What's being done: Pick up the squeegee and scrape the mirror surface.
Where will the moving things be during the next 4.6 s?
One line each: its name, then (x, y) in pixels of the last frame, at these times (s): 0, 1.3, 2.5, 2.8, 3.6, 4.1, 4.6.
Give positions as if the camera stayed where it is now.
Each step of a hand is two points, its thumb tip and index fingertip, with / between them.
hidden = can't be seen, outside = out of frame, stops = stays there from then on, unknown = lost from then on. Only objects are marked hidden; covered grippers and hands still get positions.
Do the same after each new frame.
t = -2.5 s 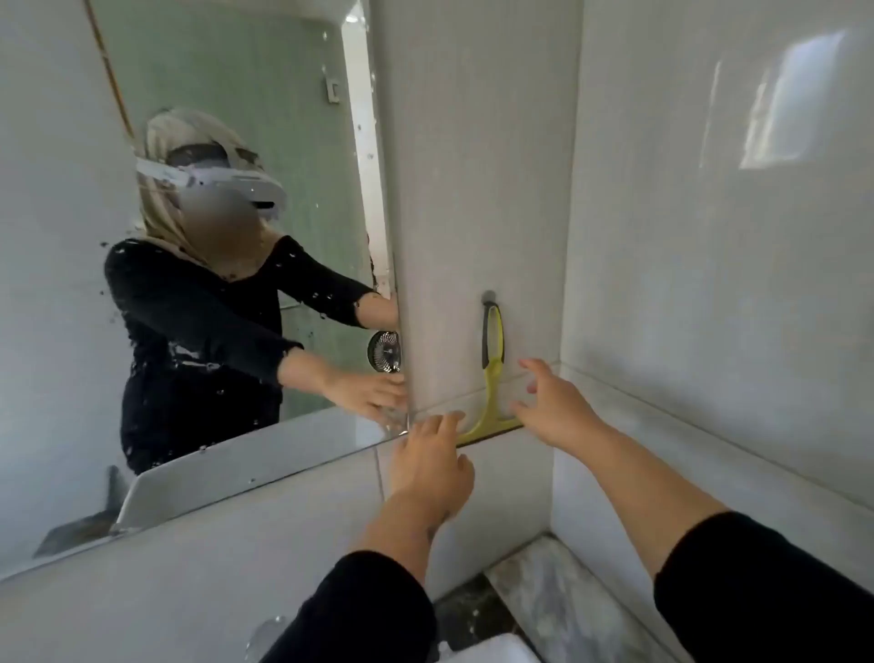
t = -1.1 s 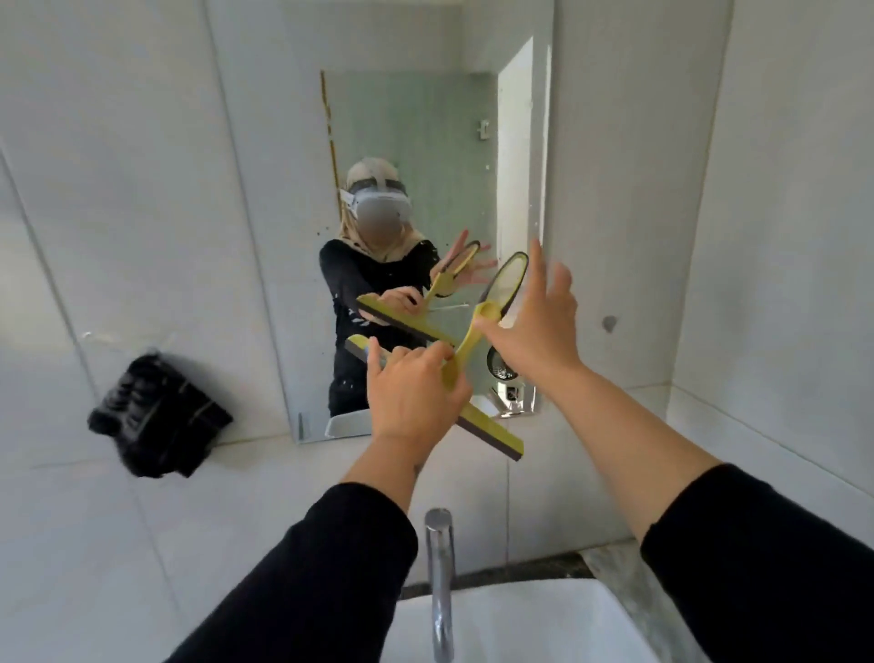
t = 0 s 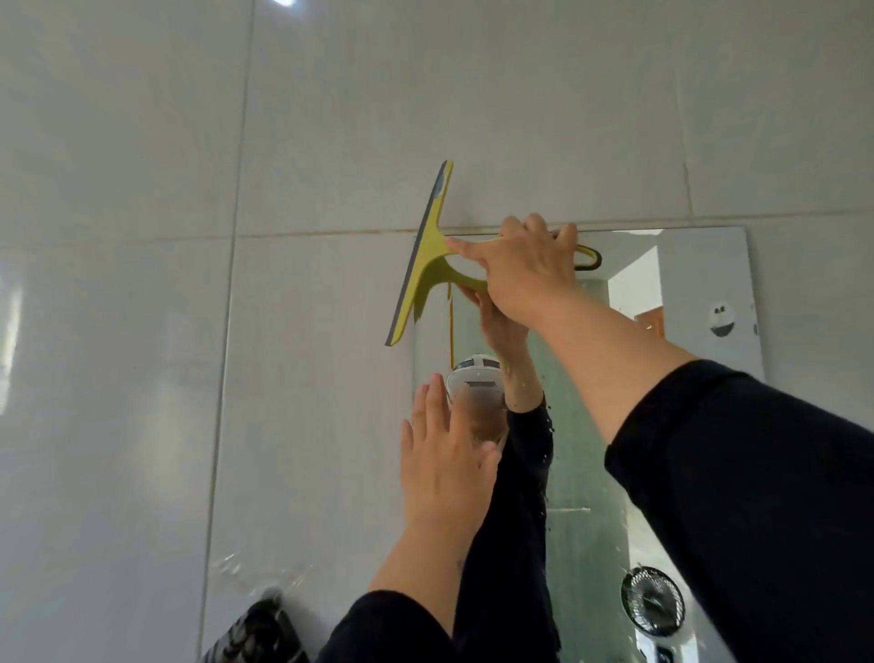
yellow squeegee: (437, 249) (631, 294) (699, 349) (630, 362) (521, 402) (640, 413) (722, 454)
left hand: (493, 435)/(461, 377) (532, 473)/(495, 397) (536, 483)/(496, 403) (507, 504)/(461, 432) (499, 572)/(453, 486) (558, 578)/(511, 488) (568, 587)/(522, 493)
right hand: (495, 248)/(445, 221) (701, 304)/(649, 273) (720, 389)/(709, 348) (628, 397)/(639, 359) (554, 441)/(520, 398) (702, 455)/(646, 406) (758, 511)/(725, 454)

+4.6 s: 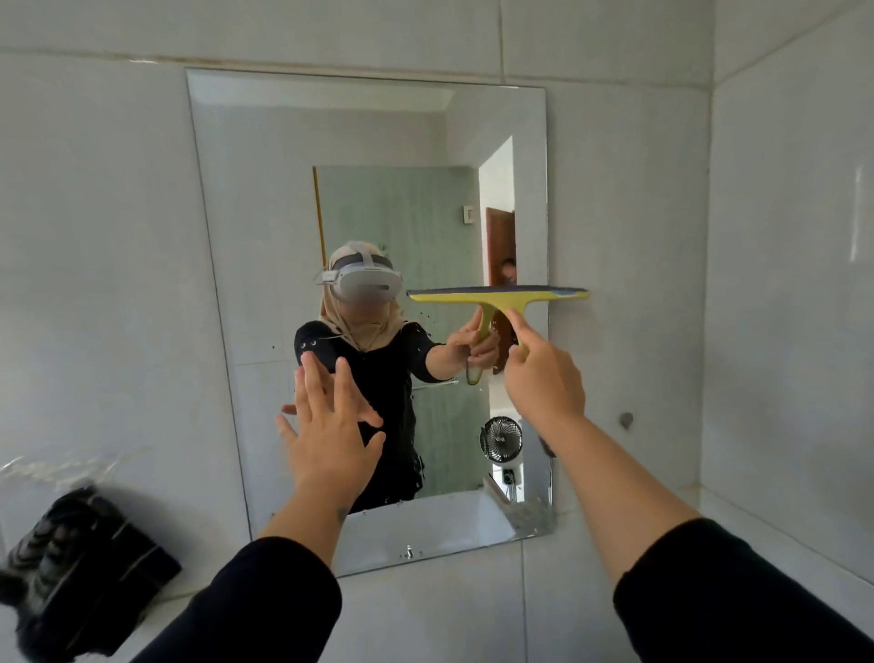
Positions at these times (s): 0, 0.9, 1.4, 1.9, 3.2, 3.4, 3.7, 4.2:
yellow squeegee: (505, 302) (345, 337) (365, 366) (476, 359) (345, 424) (322, 436) (335, 452) (452, 413)
left hand: (385, 426)/(341, 355) (290, 456)/(233, 393) (294, 468)/(252, 419) (335, 458)/(299, 393) (262, 470)/(233, 417) (253, 479)/(223, 426) (281, 490)/(250, 437) (361, 472)/(339, 412)
right hand: (523, 342)/(508, 302) (342, 384)/(341, 335) (414, 404)/(364, 367) (509, 401)/(479, 358) (353, 482)/(339, 427) (333, 498)/(313, 440) (379, 494)/(329, 450) (496, 456)/(454, 413)

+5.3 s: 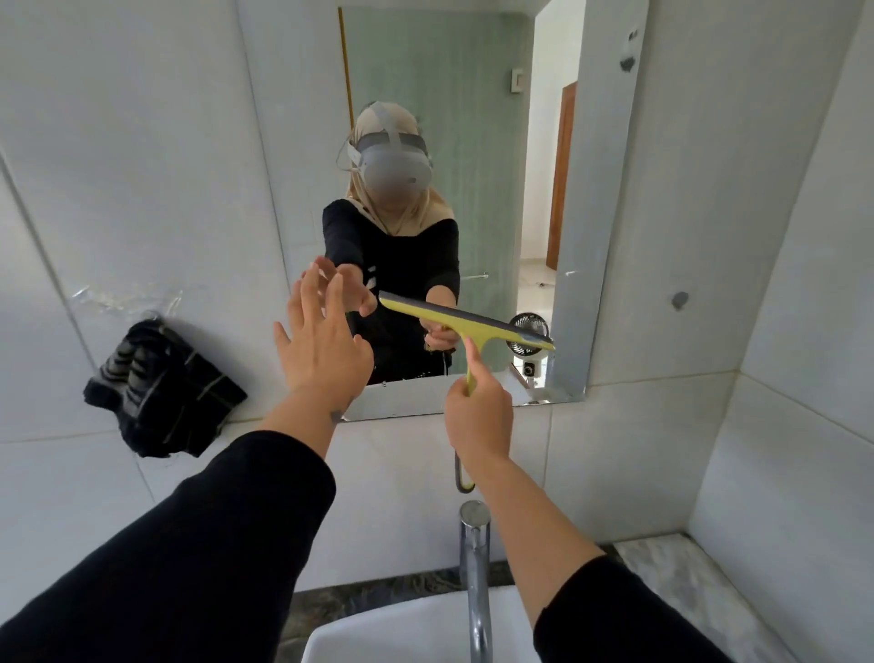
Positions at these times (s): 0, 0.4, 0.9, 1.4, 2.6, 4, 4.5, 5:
yellow squeegee: (472, 334) (374, 354) (437, 357) (518, 355) (482, 413) (429, 507) (564, 480) (639, 440)
left hand: (352, 337)/(334, 277) (311, 348)/(287, 289) (360, 342)/(344, 270) (390, 347)/(364, 272) (385, 346)/(364, 277) (423, 435)/(418, 383) (512, 394)/(489, 358) (567, 387)/(550, 371)
right hand: (471, 380)/(469, 330) (386, 405)/(375, 346) (489, 419)/(444, 373) (543, 398)/(517, 358) (476, 465)/(478, 412) (478, 522)/(455, 483) (602, 459)/(641, 351) (693, 359)/(738, 340)

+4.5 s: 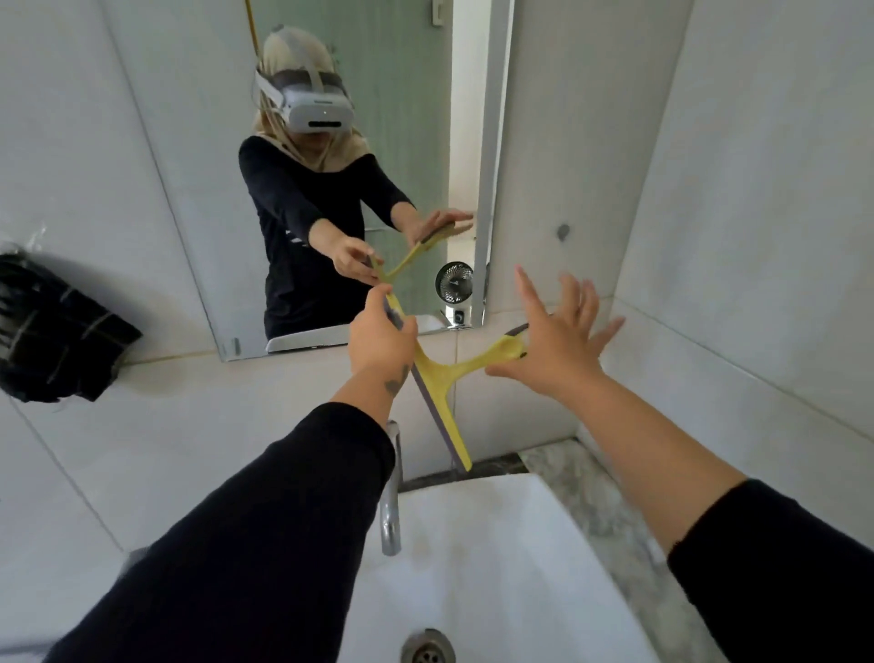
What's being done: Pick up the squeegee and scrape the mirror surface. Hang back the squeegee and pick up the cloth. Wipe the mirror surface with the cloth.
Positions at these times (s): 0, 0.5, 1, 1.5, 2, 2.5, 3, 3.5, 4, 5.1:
yellow squeegee: (444, 376) (506, 354) (561, 324) (561, 323) (514, 346) stops
black plaid cloth: (57, 332) (57, 332) (57, 332) (57, 332) (57, 332) (74, 324) (53, 325) (97, 147) outside outside
left hand: (410, 315)/(390, 284) (461, 307)/(449, 296) (508, 349)/(506, 329) (510, 373)/(509, 340) (368, 328)/(375, 298) (31, 335)/outside (6, 348)/outside (38, 184)/outside (122, 19)/outside (180, 50)/outside
right hand: (484, 363)/(517, 269) (564, 278)/(599, 261) (555, 252)/(568, 223) (553, 263)/(569, 234) (433, 271)/(431, 241) (84, 270)/(78, 221) outside (39, 83)/(6, 12) outside outside

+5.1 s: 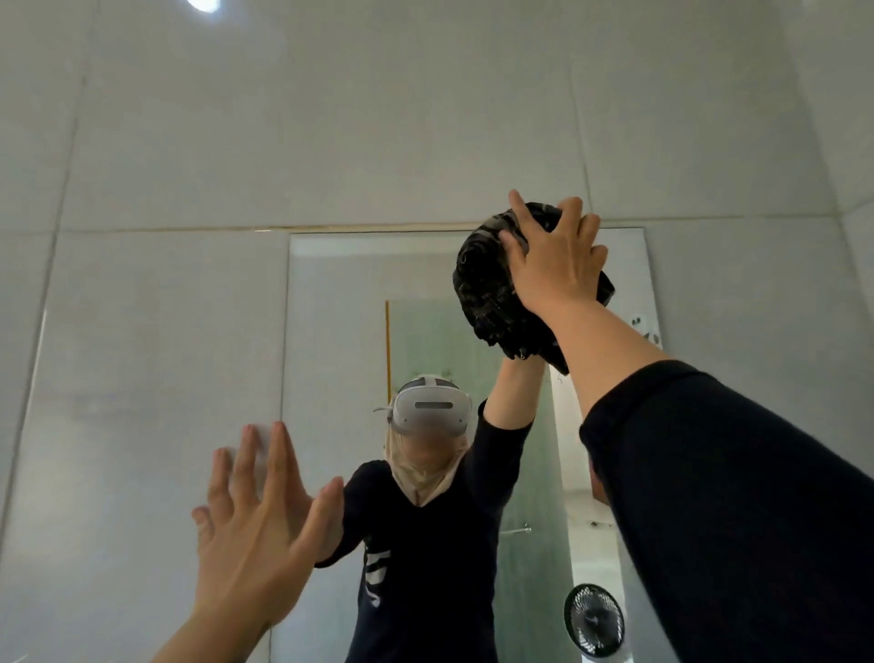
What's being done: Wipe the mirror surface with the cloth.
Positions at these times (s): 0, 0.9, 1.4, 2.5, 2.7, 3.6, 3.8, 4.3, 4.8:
black plaid cloth: (519, 287) (459, 340) (338, 431) (643, 485) (592, 501) (340, 621) (414, 623) (631, 611) outside
left hand: (334, 488)/(266, 422) (343, 507)/(271, 421) (319, 530)/(261, 453) (351, 594)/(278, 488) (353, 593)/(278, 487) outside/(240, 580) outside/(256, 586) outside/(272, 589) outside/(276, 591)
right hand: (509, 228)/(519, 190) (441, 290)/(454, 243) (303, 396)/(292, 345) (630, 425)/(644, 380) (575, 442)/(588, 396) (313, 590)/(298, 531) (387, 567)/(374, 508) (614, 546)/(614, 494) (553, 619)/(560, 564)

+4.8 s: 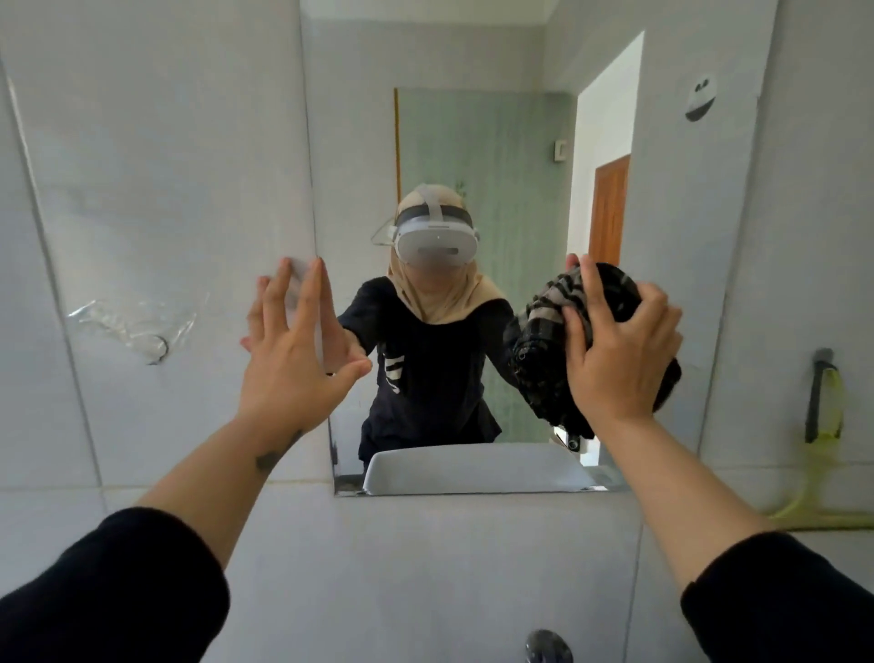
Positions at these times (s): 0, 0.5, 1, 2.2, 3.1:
black plaid cloth: (587, 350) (374, 384) (492, 429) (326, 443) (170, 417)
left hand: (368, 357)/(312, 254) (306, 430)/(261, 334) (361, 461)/(318, 365) (285, 455)/(272, 407) (106, 383)/(109, 344)
right hand: (574, 298)/(590, 253) (336, 354)/(325, 303) (458, 399)/(449, 353) (300, 404)/(296, 353) (162, 368)/(152, 339)

